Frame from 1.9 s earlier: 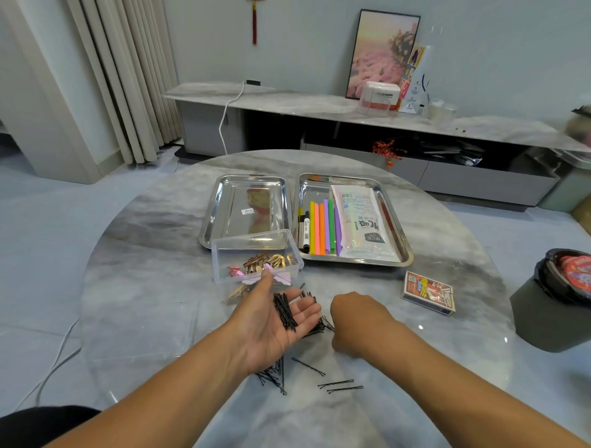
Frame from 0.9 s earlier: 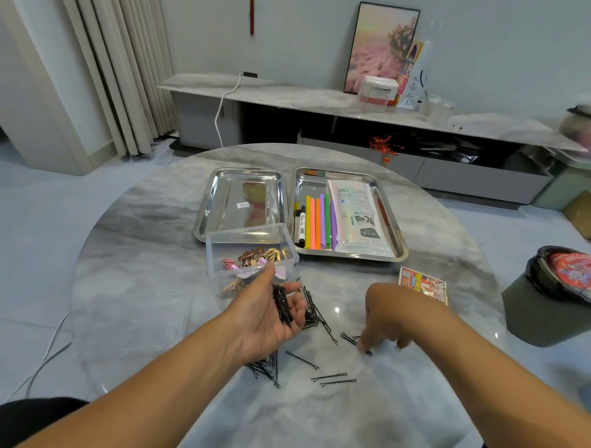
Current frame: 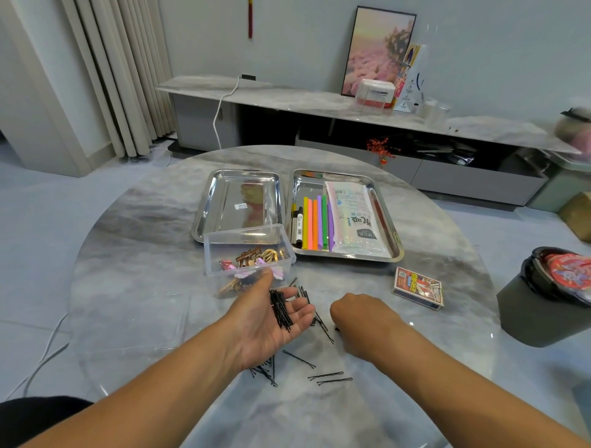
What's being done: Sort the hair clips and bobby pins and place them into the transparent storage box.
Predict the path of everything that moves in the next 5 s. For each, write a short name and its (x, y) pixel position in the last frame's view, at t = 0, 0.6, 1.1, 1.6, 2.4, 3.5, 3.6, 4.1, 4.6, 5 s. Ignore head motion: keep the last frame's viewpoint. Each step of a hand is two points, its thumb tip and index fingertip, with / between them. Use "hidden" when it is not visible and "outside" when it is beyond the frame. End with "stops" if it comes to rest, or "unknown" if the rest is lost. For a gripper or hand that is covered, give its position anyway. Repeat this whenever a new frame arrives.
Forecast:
bunch of black bobby pins: (281, 309) (293, 308) (295, 310) (279, 300) (270, 305) (272, 320) (258, 314) (260, 311) (268, 311) (285, 306)
left hand: (271, 267)/(300, 292) (277, 266)/(320, 292) (276, 256)/(321, 289) (267, 253)/(306, 279) (261, 269)/(285, 281) (286, 291)/(289, 298) (268, 283)/(270, 295) (260, 271)/(273, 291) (267, 272)/(284, 291) (279, 268)/(325, 286)
right hand: (348, 323)/(346, 325) (299, 301)/(303, 298) (291, 352)/(271, 261) (280, 296)/(284, 262) (322, 315)/(337, 316) (284, 281)/(291, 281) (292, 309)/(295, 291) (289, 324)/(288, 310) (311, 299)/(307, 298) (285, 308)/(288, 301)

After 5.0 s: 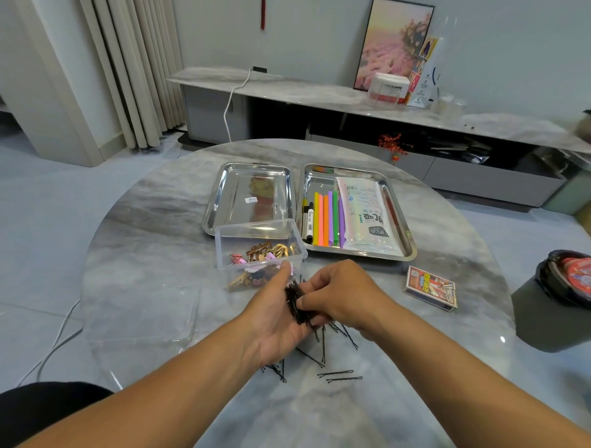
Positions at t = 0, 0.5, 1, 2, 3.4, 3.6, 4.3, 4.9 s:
bunch of black bobby pins: (296, 303) (298, 303) (310, 312) (274, 298) (295, 313) (296, 308) (306, 322) (299, 317)
left hand: (291, 264)/(338, 284) (309, 277)/(318, 279) (325, 284)/(335, 293) (262, 255)/(290, 276) (302, 285)/(323, 292) (300, 282)/(317, 287) (326, 297)/(325, 308) (317, 292)/(323, 296)
right hand: (297, 305)/(300, 298) (302, 354)/(281, 266) (299, 343)/(290, 262) (299, 321)/(327, 291) (296, 310)/(300, 305) (302, 298)/(303, 270) (292, 358)/(279, 255) (285, 352)/(274, 257)

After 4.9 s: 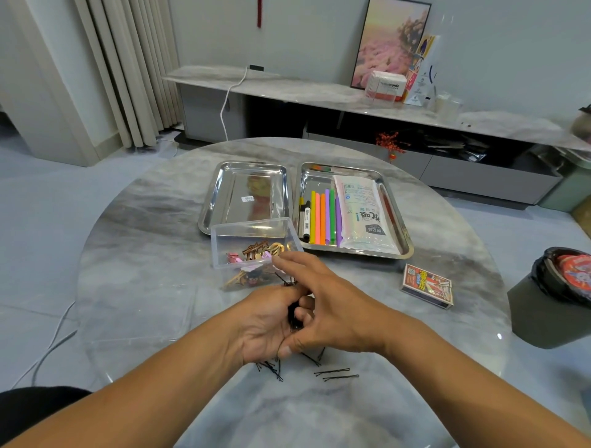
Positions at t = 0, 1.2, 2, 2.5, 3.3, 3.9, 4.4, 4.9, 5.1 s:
bunch of black bobby pins: (295, 315) (293, 306) (252, 285) (225, 299) (258, 306) (280, 309) (266, 309) stops
left hand: (314, 290)/(319, 294) (308, 293)/(312, 289) (255, 247)/(266, 269) (236, 264)/(234, 276) (251, 267)/(270, 285) (266, 264)/(310, 287) (263, 266)/(281, 291) (264, 265)/(288, 288) (263, 265)/(288, 287)
right hand: (281, 351)/(269, 256) (277, 331)/(270, 270) (305, 292)/(318, 286) (284, 297)/(274, 276) (318, 311)/(319, 316) (281, 292)/(290, 301) (296, 297)/(309, 302) (319, 287)/(325, 292) (320, 305)/(328, 305)

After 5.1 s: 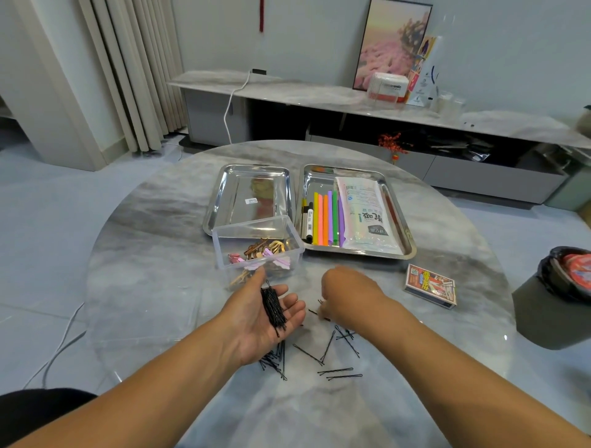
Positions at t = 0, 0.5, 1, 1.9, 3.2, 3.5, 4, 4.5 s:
bunch of black bobby pins: (272, 308) (271, 309) (269, 308) (290, 309) (270, 298) (274, 301) (279, 299) (285, 305)
left hand: (266, 265)/(291, 287) (264, 267)/(287, 289) (263, 267)/(286, 290) (309, 283)/(314, 288) (261, 255)/(286, 276) (266, 258)/(293, 280) (271, 257)/(297, 281) (276, 260)/(304, 287)
right hand: (323, 305)/(330, 305) (327, 307)/(327, 301) (327, 308)/(315, 292) (281, 354)/(262, 251) (330, 311)/(326, 314) (307, 293)/(322, 299) (362, 342)/(348, 313) (362, 320)/(363, 323)

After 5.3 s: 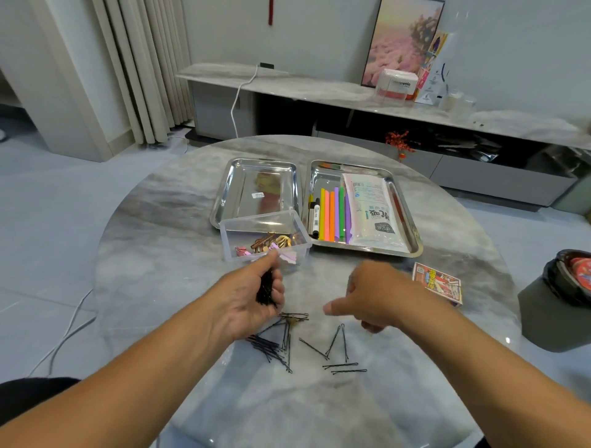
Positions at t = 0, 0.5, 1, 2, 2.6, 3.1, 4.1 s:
bunch of black bobby pins: (266, 288) (254, 310) (259, 310) (231, 291) (235, 293) (249, 309) (278, 303)
left hand: (282, 253)/(284, 265) (268, 272)/(271, 289) (265, 266)/(279, 290) (250, 253)/(246, 268) (255, 257)/(250, 271) (262, 266)/(265, 286) (286, 270)/(304, 274)
right hand: (321, 309)/(354, 313) (321, 322)/(310, 314) (296, 307)/(304, 281) (289, 309)/(287, 305) (254, 346)/(282, 290) (283, 325)/(280, 317) (277, 297)/(276, 270)

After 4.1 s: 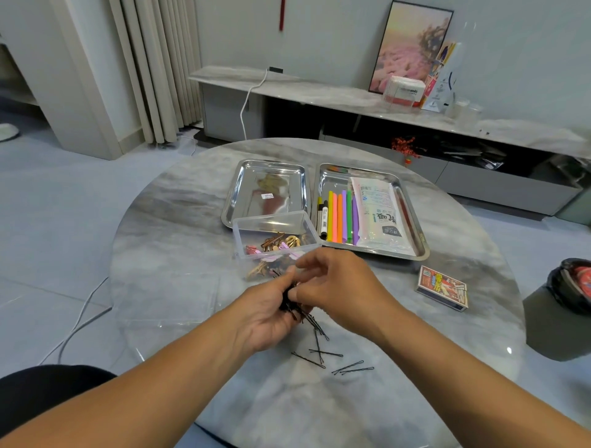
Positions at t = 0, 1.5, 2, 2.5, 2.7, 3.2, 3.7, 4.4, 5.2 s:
bunch of black bobby pins: (290, 300) (302, 302) (301, 311) (283, 293) (282, 294) (285, 298) (299, 307) (306, 303) (315, 302)
left hand: (297, 268)/(315, 273) (328, 283)/(324, 286) (326, 300)/(323, 297) (309, 257)/(304, 268) (303, 252)/(301, 272) (298, 256)/(302, 279) (303, 255)/(323, 287) (324, 279)/(325, 282) (339, 285)/(344, 291)
right hand: (291, 294)/(290, 268) (286, 324)/(285, 260) (286, 327)/(278, 274) (303, 363)/(319, 312) (317, 332)/(319, 323) (329, 321)/(329, 321) (316, 298)/(323, 301) (306, 345)/(295, 268) (302, 334)/(293, 257)

